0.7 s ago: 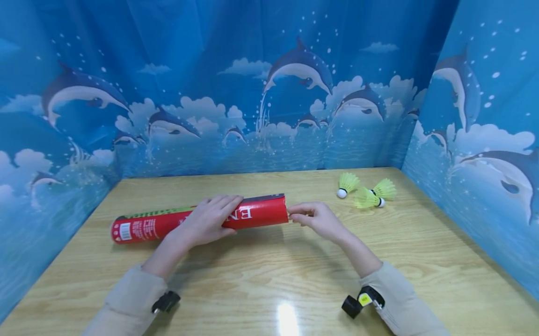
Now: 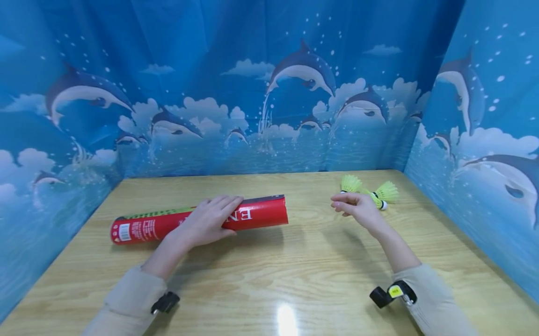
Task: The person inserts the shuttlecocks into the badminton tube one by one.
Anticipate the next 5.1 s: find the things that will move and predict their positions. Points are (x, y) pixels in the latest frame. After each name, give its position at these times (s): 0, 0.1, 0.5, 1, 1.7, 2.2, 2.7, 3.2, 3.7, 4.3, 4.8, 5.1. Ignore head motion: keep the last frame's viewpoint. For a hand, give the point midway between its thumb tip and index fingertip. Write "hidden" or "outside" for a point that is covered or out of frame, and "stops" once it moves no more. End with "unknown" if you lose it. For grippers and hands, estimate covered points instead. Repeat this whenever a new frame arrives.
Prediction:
yellow shuttlecock: (386, 192) (386, 192) (386, 192) (386, 192) (386, 192) (386, 192) (387, 196) (394, 189) (383, 183) (352, 188) (328, 194) (316, 198)
right hand: (333, 201) (344, 199) (370, 195) (389, 191) (400, 184) (397, 191) (400, 196) (407, 191) (395, 185) (366, 190) (342, 196) (330, 201)

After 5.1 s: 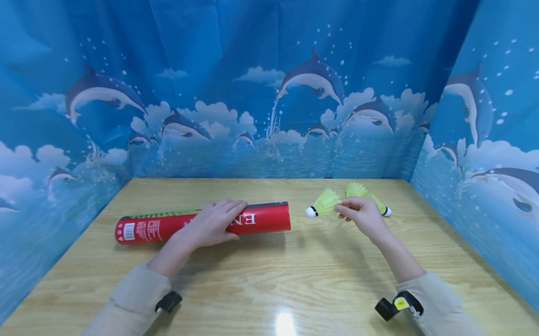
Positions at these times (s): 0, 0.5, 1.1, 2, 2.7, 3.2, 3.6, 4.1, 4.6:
yellow shuttlecock: (324, 203) (308, 209) (298, 210) (296, 211) (292, 209) (292, 211) (292, 212) (292, 213) (293, 219)
right hand: (336, 207) (320, 210) (306, 212) (299, 214) (293, 215) (288, 219) stops

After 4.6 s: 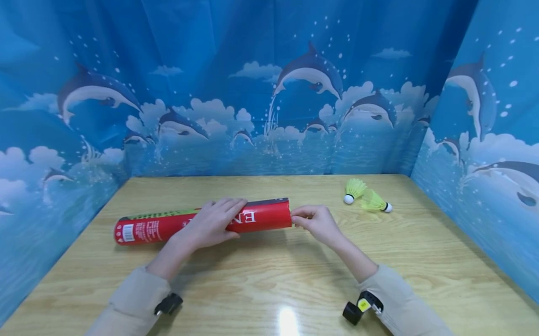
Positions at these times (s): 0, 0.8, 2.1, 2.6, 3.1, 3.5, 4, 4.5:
yellow shuttlecock: (354, 190) (354, 190) (354, 190) (354, 190) (351, 192) (349, 193) (345, 190) (339, 188)
right hand: (290, 218) (293, 214) (362, 171) (361, 178) (359, 184) (358, 185) (354, 184) (350, 183)

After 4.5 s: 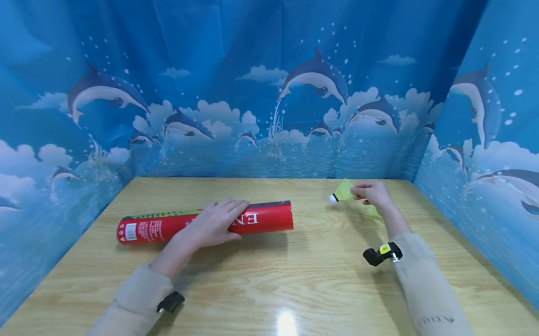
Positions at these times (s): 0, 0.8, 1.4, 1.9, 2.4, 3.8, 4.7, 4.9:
yellow shuttlecock: (343, 192) (326, 202) (303, 205) (299, 207) (298, 207) (293, 206) hidden hidden
right hand: (353, 188) (340, 198) (316, 204) (307, 210) (305, 212) (294, 216) stops

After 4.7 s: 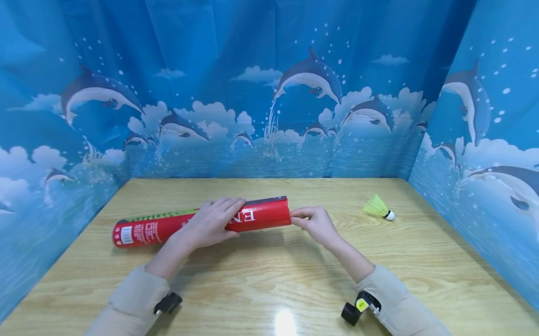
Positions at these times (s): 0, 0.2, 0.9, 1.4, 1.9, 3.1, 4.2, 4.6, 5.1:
yellow shuttlecock: (379, 208) (379, 208) (379, 208) (379, 208) (379, 208) (368, 209) (341, 204) (329, 208) (311, 211)
right hand: (289, 217) (292, 215) (341, 195) (372, 189) (378, 191) (374, 200) (348, 198) (336, 203) (319, 203)

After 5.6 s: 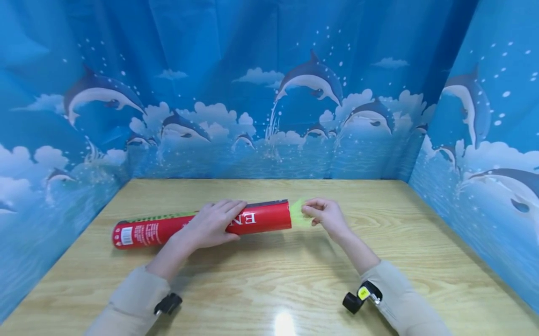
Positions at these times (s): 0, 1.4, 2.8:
right hand: (303, 208) (292, 210) (289, 210)

